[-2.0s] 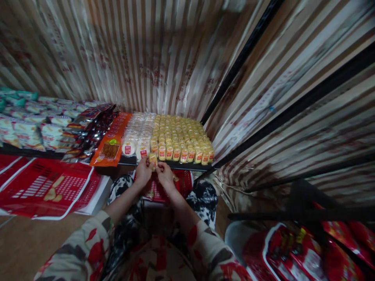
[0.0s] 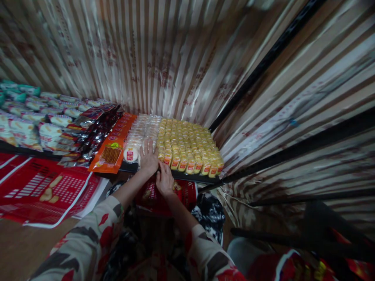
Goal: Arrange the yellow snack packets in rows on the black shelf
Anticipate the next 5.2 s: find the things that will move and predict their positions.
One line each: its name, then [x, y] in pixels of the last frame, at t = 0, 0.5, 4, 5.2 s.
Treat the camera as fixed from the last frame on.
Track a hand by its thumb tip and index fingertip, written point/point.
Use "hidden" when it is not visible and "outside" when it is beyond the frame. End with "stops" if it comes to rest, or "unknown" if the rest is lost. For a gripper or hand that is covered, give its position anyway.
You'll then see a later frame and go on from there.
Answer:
left hand: [157, 158]/[158, 149] [158, 151]/[156, 144] unknown
right hand: [161, 174]/[159, 161] [160, 173]/[160, 160] [156, 190]/[154, 190] [181, 187]/[178, 181]

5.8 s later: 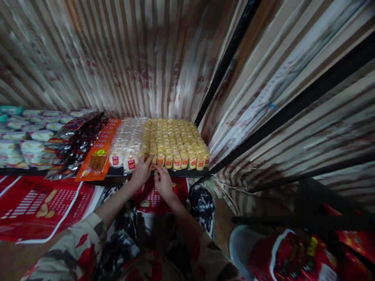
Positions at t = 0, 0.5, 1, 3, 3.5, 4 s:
left hand: [151, 164]/[153, 155] [144, 164]/[139, 155] [146, 162]/[143, 155] unknown

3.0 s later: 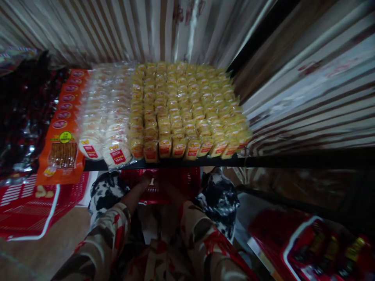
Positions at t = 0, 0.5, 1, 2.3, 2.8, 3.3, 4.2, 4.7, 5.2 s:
yellow snack packet with red label: hidden hidden [158, 190] [164, 189] [166, 166] [166, 159] [164, 156] [163, 153] [163, 159]

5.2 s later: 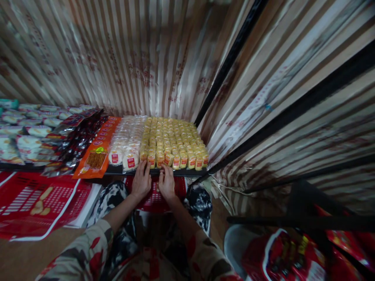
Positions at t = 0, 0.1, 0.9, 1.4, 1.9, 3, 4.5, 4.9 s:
left hand: [149, 176]/[151, 164] [150, 177]/[153, 166] [148, 178]/[152, 165] [147, 179]/[155, 167] [152, 175]/[158, 165] [151, 190]/[157, 185] unknown
right hand: [163, 173]/[161, 165] [165, 173]/[164, 164] [169, 165]/[170, 156] [167, 171]/[166, 160] [168, 171]/[166, 157] [170, 188]/[166, 186] unknown

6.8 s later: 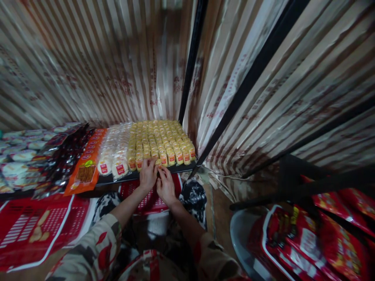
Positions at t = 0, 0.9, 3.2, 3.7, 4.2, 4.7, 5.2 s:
yellow snack packet with red label: hidden hidden hidden hidden hidden [155, 191] [151, 200]
left hand: [156, 165]/[157, 158] [156, 173]/[159, 165] unknown
right hand: [160, 180]/[157, 168] [164, 176]/[161, 164] [153, 188]/[150, 185] unknown

